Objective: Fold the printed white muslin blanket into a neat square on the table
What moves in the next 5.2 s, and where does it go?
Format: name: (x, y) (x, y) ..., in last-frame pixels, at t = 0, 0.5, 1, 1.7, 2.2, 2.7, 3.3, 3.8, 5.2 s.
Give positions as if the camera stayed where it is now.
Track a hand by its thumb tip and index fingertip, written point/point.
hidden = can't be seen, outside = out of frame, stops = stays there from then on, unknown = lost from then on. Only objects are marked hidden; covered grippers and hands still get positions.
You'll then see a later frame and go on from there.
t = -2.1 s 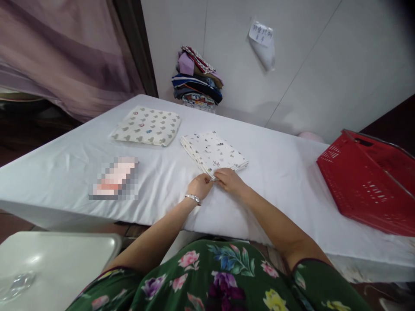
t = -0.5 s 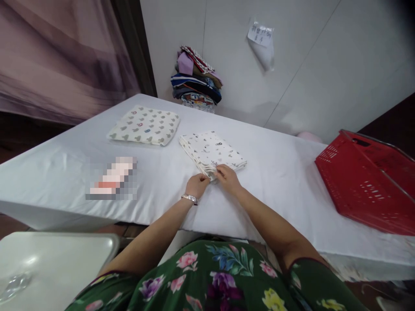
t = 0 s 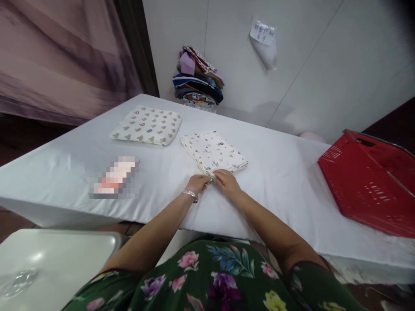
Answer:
left hand: (210, 178)/(208, 183) (208, 177)/(207, 180) (211, 178)/(207, 183) (212, 179)/(207, 183) (211, 177)/(215, 163) (207, 185)/(207, 180) (211, 176)/(213, 176) (213, 184)/(216, 180) (210, 184)/(213, 174)
right hand: (214, 179)/(211, 176) (216, 175)/(213, 175) (217, 172)/(218, 173) (215, 182)/(211, 174) (217, 175)/(214, 175) (218, 170)/(218, 172) (216, 177)/(212, 172) (222, 166)/(221, 167) (221, 180)/(213, 176)

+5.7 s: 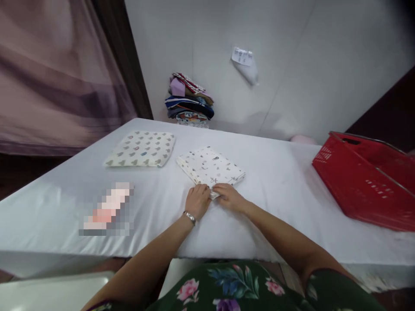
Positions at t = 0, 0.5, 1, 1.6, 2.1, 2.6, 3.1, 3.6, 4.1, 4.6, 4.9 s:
white muslin blanket with small prints: (210, 168) (210, 169) (221, 169) (222, 170) (224, 170) (226, 170) (222, 174) (227, 172) stops
left hand: (210, 198)/(212, 193) (208, 197)/(210, 193) (226, 196)/(225, 194) (226, 183)/(226, 179) (212, 173)/(206, 165) (207, 167)/(202, 161) (200, 162)/(194, 159) (205, 168)/(198, 170) (200, 168)/(197, 165) (200, 178)/(204, 176) (205, 175)/(208, 172)
right hand: (221, 196)/(213, 190) (234, 173)/(238, 174) (245, 169)/(248, 168) (239, 170)/(238, 162) (222, 188)/(222, 177) (220, 196)/(219, 181) (249, 169)/(254, 165) (250, 162)/(254, 157) (245, 181)/(242, 178) (248, 194)/(241, 188) (247, 194)/(240, 188)

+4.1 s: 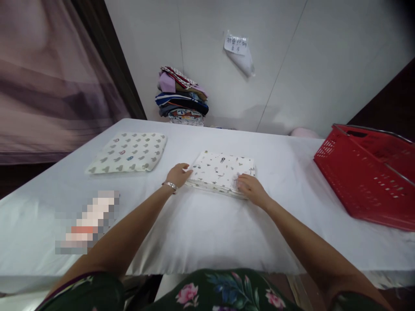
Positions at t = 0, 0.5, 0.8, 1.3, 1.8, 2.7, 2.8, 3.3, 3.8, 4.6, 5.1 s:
left hand: (192, 171)/(189, 167) (191, 182)/(196, 180) (196, 179)/(200, 175) (209, 184)/(207, 173) (208, 185)/(208, 173) (207, 183)/(205, 173) (207, 182)/(205, 173) stops
right hand: (240, 184)/(237, 180) (243, 197)/(236, 191) (243, 198)/(235, 191) (240, 196)/(234, 187) (251, 174)/(249, 172) (247, 178)/(251, 181) (247, 177)/(251, 179) (252, 178)/(256, 181) (248, 185)/(256, 187) (250, 188)/(251, 187) (248, 182)/(255, 187)

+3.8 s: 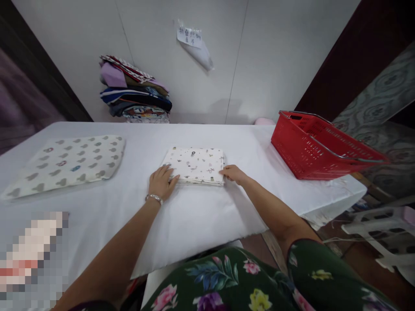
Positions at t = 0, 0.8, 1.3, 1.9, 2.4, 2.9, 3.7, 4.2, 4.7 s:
right hand: (220, 172)/(226, 173) (222, 175)/(223, 174) (219, 170)/(226, 173) (221, 173)/(226, 174) (219, 169)/(223, 169) (217, 162)/(223, 162) (218, 158)/(222, 160) (219, 156)/(223, 158) (223, 156)/(224, 158)

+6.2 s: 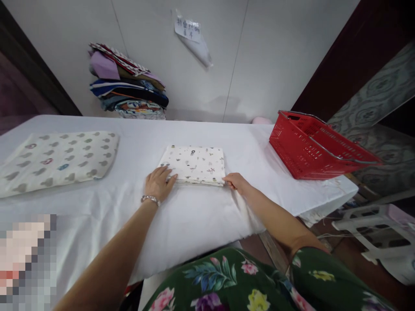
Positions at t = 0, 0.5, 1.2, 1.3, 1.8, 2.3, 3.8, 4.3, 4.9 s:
white muslin blanket with small prints: (193, 164) (192, 165) (198, 173) (200, 177) (200, 178) (196, 180) (199, 179) (199, 178) (190, 162)
left hand: (175, 176)/(173, 171) (162, 172)/(157, 167) (168, 186)/(162, 182) (170, 194)/(162, 187) (183, 183)/(178, 172) (182, 183)/(177, 173) (173, 165)/(167, 171) (170, 164)/(166, 167) (162, 150)/(154, 151)
right hand: (223, 178)/(228, 179) (220, 178)/(223, 180) (227, 178)/(229, 176) (230, 180)/(231, 176) (231, 183)/(230, 177) (203, 169)/(206, 156) (218, 165)/(222, 165) (218, 164)/(219, 163) (210, 149)/(216, 144)

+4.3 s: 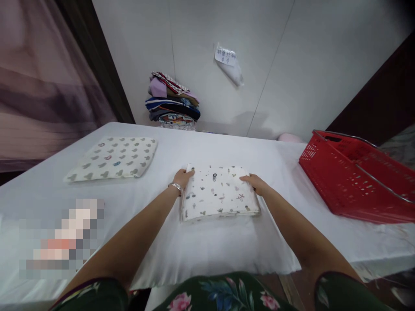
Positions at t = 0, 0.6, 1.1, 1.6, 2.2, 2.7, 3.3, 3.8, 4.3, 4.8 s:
white muslin blanket with small prints: (219, 190) (212, 172) stops
left hand: (195, 172)/(190, 175) (190, 158)/(183, 158) (194, 178)/(193, 172) (187, 193)/(191, 187) (183, 193)/(188, 189) (207, 193)/(204, 179) (207, 195)/(202, 181) (204, 178)/(198, 169) (203, 164)/(195, 157) (193, 163)/(185, 157)
right hand: (240, 179)/(241, 178) (234, 162)/(239, 158) (228, 179)/(227, 173) (241, 189)/(234, 181) (241, 190)/(233, 183) (242, 192)/(233, 183) (222, 187)/(224, 177) (224, 174)/(227, 168) (222, 163)/(226, 157) (236, 162)/(238, 158)

